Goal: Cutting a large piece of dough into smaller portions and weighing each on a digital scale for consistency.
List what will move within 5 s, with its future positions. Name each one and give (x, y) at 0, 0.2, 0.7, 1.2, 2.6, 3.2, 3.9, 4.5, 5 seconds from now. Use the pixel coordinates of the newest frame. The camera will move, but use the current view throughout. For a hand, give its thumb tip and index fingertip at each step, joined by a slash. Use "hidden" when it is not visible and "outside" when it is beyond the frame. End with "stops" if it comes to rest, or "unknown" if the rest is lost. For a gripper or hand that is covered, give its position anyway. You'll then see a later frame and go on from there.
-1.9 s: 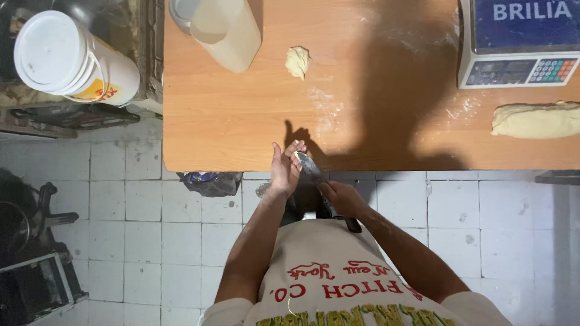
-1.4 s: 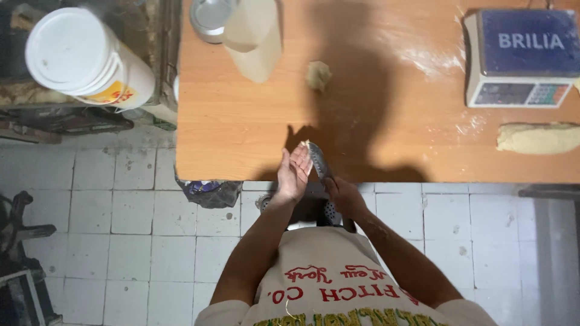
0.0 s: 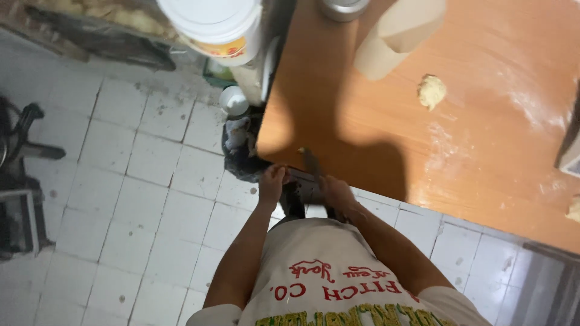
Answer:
kitchen knife with black handle: (316, 174) (287, 170) (289, 172) (332, 190) outside (541, 208) (572, 243) (577, 249) outside
long strip of dough: (574, 210) (574, 210) (574, 210) (574, 210) (574, 210) outside outside stops
left hand: (285, 168)/(284, 165) (267, 170)/(266, 152) (251, 154)/(242, 147) (259, 161)/(259, 160) (544, 225)/(567, 199) (564, 220)/(567, 203) outside outside/(577, 202) outside
right hand: (325, 183)/(324, 183) (289, 172)/(290, 176) (292, 171)/(298, 182) (335, 194)/(340, 204) outside/(577, 258) (542, 227)/(546, 218) (570, 256)/(568, 259) (579, 256)/(575, 260) outside

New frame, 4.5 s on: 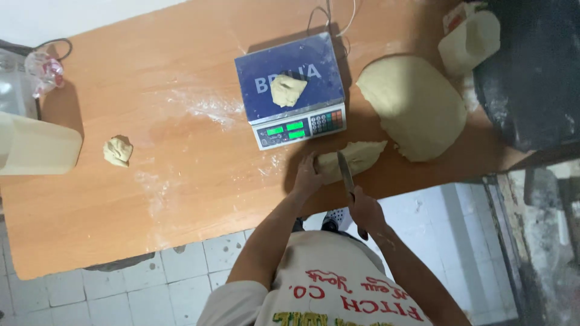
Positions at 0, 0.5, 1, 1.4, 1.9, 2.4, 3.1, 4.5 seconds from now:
kitchen knife with black handle: (350, 188) (357, 182) (354, 184) (336, 163) (337, 150) (313, 108) (341, 107) (329, 168)
left hand: (327, 172)/(317, 152) (327, 171)/(322, 163) (317, 172)/(313, 164) (309, 176)/(306, 169) (300, 178)/(299, 173) (303, 109)/(301, 95) (310, 108)/(313, 88) (306, 174)/(304, 168)
right hand: (350, 195)/(356, 197) (353, 196)/(363, 197) (352, 190)/(359, 196) (331, 176)/(341, 181) (335, 159)/(342, 165) (319, 118)/(325, 113) (338, 118)/(345, 118) (328, 178)/(339, 184)

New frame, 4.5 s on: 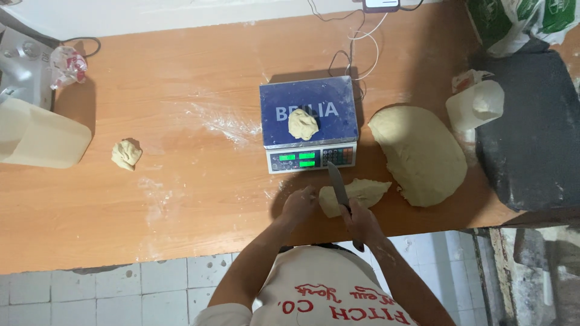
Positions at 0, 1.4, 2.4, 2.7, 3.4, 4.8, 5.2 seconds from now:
kitchen knife with black handle: (343, 197) (290, 181) (340, 197) (351, 196) (372, 188) hidden hidden
small dough portion: (303, 124) (184, 169) (174, 149) stops
left hand: (315, 199)/(314, 193) (191, 164)/(180, 163) (317, 201)/(318, 193) (332, 209)/(329, 188) (383, 19)/outside (367, 4)/outside (366, 6)/outside
right hand: (339, 207)/(348, 214) (298, 194)/(302, 195) (347, 205)/(343, 193) (349, 199)/(347, 192) (394, 10)/outside outside outside

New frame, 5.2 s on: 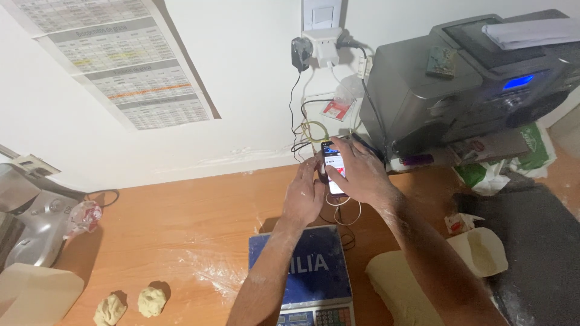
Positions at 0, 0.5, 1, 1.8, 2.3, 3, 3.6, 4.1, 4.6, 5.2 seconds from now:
small dough portion: hidden hidden hidden hidden hidden hidden hidden outside (285, 268) (283, 269)
left hand: (317, 183)/(318, 160) (317, 184)/(318, 162) (315, 183)/(317, 160) outside outside outside outside outside (276, 281)/(266, 261) outside
right hand: (330, 171)/(335, 140) (329, 170)/(333, 139) (333, 167)/(336, 137) outside outside outside outside outside outside outside

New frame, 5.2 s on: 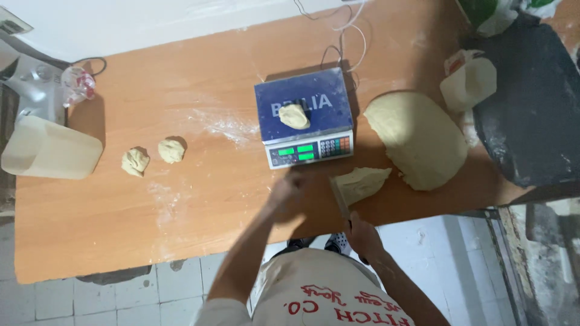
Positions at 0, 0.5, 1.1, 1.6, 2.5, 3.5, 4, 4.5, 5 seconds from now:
kitchen knife with black handle: (343, 208) (337, 206) (314, 159) (310, 184) (353, 194) (337, 203) (355, 202) (347, 199) (359, 206)
small dough portion: (294, 116) (294, 116) (289, 121) (201, 139) (207, 133) stops
small dough portion: hidden hidden hidden hidden hidden (326, 180) (307, 101) stops
tiny dough scrap: hidden hidden (302, 193) (302, 193) (302, 193) (302, 193) (302, 193) (304, 157) hidden
left hand: (302, 191)/(304, 178) (311, 196)/(308, 191) (274, 126)/(269, 121) (210, 142)/(194, 136) (316, 192)/(310, 171) (311, 180)/(317, 182) (303, 142)/(300, 136) (306, 169)/(306, 159) (300, 112)/(298, 101)
right hand: (346, 222)/(352, 226) (340, 221)/(345, 223) (315, 182)/(316, 173) (311, 199)/(318, 191) (356, 206)/(359, 210) (342, 221)/(347, 217) (359, 211)/(363, 214) (348, 209)/(353, 212) (358, 216)/(365, 221)

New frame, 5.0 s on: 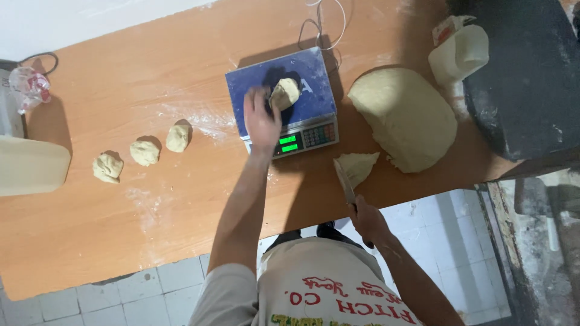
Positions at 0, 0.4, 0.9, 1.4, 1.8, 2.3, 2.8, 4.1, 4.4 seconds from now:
kitchen knife with black handle: (350, 195) (355, 190) (363, 194) (337, 182) (344, 204) (349, 200) (354, 192) (284, 192) (257, 196)
small dough portion: (285, 94) (285, 94) (285, 94) (285, 94) (285, 94) (285, 94) (285, 94) (186, 157) (161, 201)
tiny dough scrap: hidden hidden hidden (324, 172) (298, 145) hidden hidden hidden hidden
left hand: (279, 105)/(275, 93) (330, 179)/(331, 152) (331, 176)/(337, 166) (322, 174)/(319, 169) (300, 147)/(298, 146) (292, 124)/(284, 108) (330, 182)/(330, 173) (194, 154)/(198, 148) (187, 203)/(177, 190)
right hand: (349, 206)/(356, 209) (355, 203)/(362, 208) (362, 206)/(369, 211) (341, 193)/(347, 200) (345, 214)/(352, 219) (350, 210)/(356, 218) (353, 204)/(359, 210) (286, 202)/(292, 203) (263, 208)/(265, 204)

